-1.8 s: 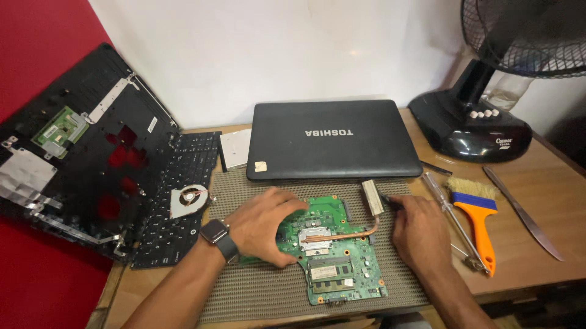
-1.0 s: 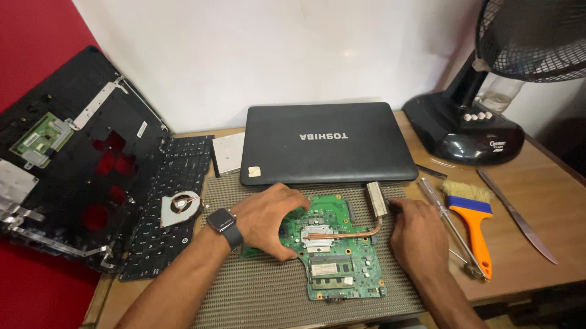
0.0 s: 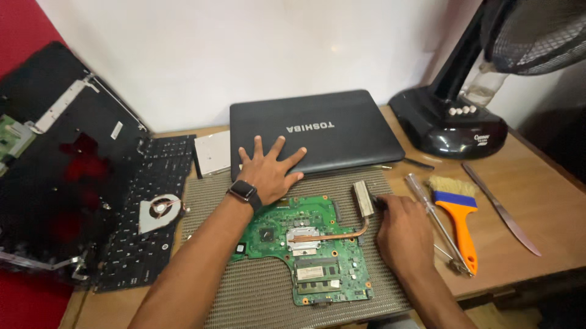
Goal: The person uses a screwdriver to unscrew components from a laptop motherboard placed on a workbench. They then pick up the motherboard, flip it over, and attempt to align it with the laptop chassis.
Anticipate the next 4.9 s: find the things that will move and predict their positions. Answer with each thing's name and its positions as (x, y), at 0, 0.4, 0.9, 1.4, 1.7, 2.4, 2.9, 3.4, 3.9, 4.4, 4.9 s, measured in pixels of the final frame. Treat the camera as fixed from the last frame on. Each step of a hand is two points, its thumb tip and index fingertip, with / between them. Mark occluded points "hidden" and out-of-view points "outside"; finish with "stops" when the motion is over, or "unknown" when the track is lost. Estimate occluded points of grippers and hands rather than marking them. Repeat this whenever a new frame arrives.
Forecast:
black screwdriver with blue cap: (382, 205) (380, 203) (394, 194) (459, 159) (469, 160) (529, 185) (371, 166) (343, 177) (334, 181) (320, 192) (321, 196)
left hand: (303, 179)/(305, 154) (299, 189)/(303, 168) (309, 261)/(308, 219) (294, 235)/(302, 215) (397, 244)/(412, 220) (422, 244)/(413, 252) (340, 230)/(351, 225) (327, 235)/(328, 241) (327, 237)/(326, 241) (322, 237)/(321, 242) (321, 239)/(327, 245)
right hand: (391, 217)/(381, 203) (391, 218)/(382, 201) (401, 210)/(397, 204) (466, 146)/(447, 138) (480, 144)/(458, 136) (540, 152)/(540, 146) (368, 160)/(389, 153) (334, 176)/(357, 167) (329, 174)/(352, 146) (338, 171)/(324, 131) (321, 173)/(346, 141)

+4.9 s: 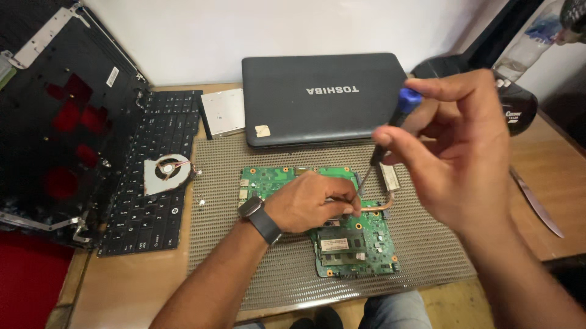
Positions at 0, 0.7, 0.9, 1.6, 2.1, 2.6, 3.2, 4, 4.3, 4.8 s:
black screwdriver with blue cap: (375, 161) (367, 159) (364, 159) (358, 158) (366, 166) (365, 161) (377, 157) (368, 139) (366, 139) (374, 142)
left hand: (349, 210)/(355, 217) (360, 205)/(361, 215) (358, 204)/(361, 213) (356, 204)/(363, 211) (358, 209)/(365, 215) (356, 208)/(362, 214) (359, 201)/(369, 200) (353, 187)/(362, 181) stops
right hand: (377, 134)/(416, 95) (364, 136)/(386, 69) (381, 133)/(366, 83) (365, 130)/(364, 92) (382, 150)/(356, 129) (371, 135)/(372, 100) (389, 138)/(402, 94) (376, 107)/(390, 72) (368, 109)/(393, 70) (375, 106)/(416, 85)

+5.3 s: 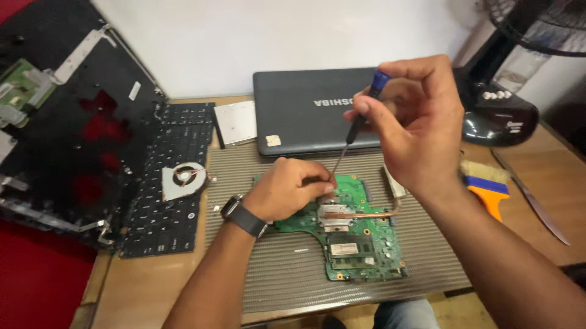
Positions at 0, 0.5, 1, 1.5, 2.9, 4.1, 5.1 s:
black screwdriver with blue cap: (350, 140) (340, 141) (339, 144) (335, 145) (338, 158) (329, 167) (450, 180)
left hand: (333, 190)/(335, 196) (332, 189)/(330, 199) (331, 191)/(328, 200) (333, 194)/(328, 202) (335, 211)/(340, 214) (331, 218)/(335, 223) (307, 163)/(305, 164)
right hand: (358, 101)/(391, 79) (343, 105)/(372, 83) (342, 110)/(368, 87) (347, 114)/(355, 88) (346, 132)/(364, 96) (327, 149)/(347, 109) (441, 184)/(440, 164)

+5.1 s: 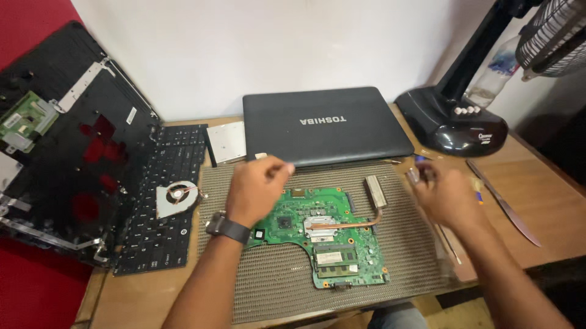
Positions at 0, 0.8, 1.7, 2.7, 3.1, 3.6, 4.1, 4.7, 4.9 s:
green laptop motherboard with copper heat pipe: (320, 228) (320, 228) (320, 228) (320, 228) (320, 228) (320, 228) (323, 227) (314, 179) (351, 206)
black screwdriver with blue cap: (425, 187) (408, 190) (419, 192) stops
small silver laptop cooling fan: (176, 197) (176, 197) (215, 203) (251, 225) (177, 191) (168, 196) stops
left hand: (292, 175)/(291, 177) (330, 213)/(316, 218) (209, 209)/(226, 179) (253, 241)/(256, 193) (193, 207)/(168, 184) (287, 255)/(281, 195) (290, 253)/(295, 189) (269, 223)/(259, 146) (311, 252)/(290, 163)
right hand: (417, 191)/(416, 173) (400, 196)/(403, 182) (423, 219)/(416, 213) (420, 222)/(414, 217) (419, 222)/(417, 216) (418, 222)/(417, 215) (420, 221)/(418, 216) (442, 216)/(438, 209) (497, 222)/(435, 212)

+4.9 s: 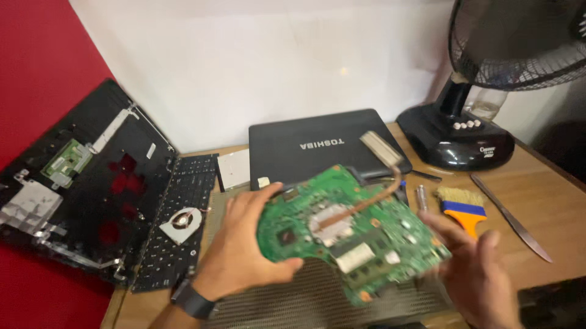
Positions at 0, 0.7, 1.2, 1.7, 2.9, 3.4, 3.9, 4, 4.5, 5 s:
green laptop motherboard with copper heat pipe: (333, 227) (422, 270) (538, 215) (521, 214) (510, 212) stops
left hand: (297, 271)/(278, 190) (396, 304)/(374, 226) (380, 251)/(357, 204) (305, 193)/(297, 167) (306, 197)/(300, 168) (306, 192)/(301, 165) (301, 148)/(288, 143) (299, 135)/(290, 129) (276, 124)/(288, 119) (285, 119)/(289, 116)
right hand: (481, 238)/(425, 230) (476, 260)/(460, 266) (577, 190)/(562, 218) (563, 195)/(576, 204) (314, 218)/(320, 187) (313, 217)/(321, 189) (313, 217)/(320, 193) (313, 217)/(319, 193) (314, 218)/(320, 191) (320, 219)/(322, 206)

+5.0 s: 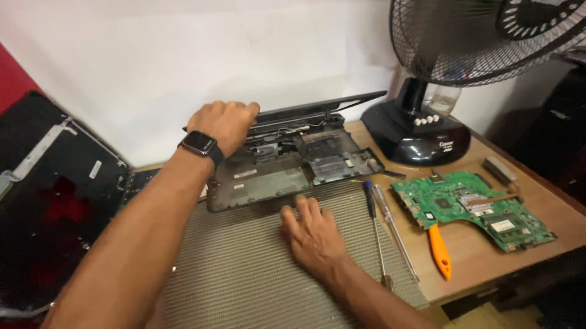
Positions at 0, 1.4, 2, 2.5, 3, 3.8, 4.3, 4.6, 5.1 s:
black Toshiba laptop chassis with screen: (293, 157) (274, 245) (280, 253) (280, 260) (277, 254) (265, 225) (265, 222) (265, 220) (270, 214)
left hand: (243, 126)/(247, 122) (207, 211)/(191, 204) (194, 234)/(207, 226) (201, 264)/(213, 256) (246, 267)/(267, 263) (230, 152)/(240, 102) (231, 141)/(234, 88) (233, 143)/(236, 87) (282, 214)/(285, 211)
right hand: (288, 230)/(290, 215) (360, 320)/(367, 309) (410, 269)/(404, 259) outside/(315, 299) (314, 328)/(309, 296) (315, 321)/(311, 297) (316, 320)/(309, 296) (318, 324)/(309, 296) outside/(309, 300)

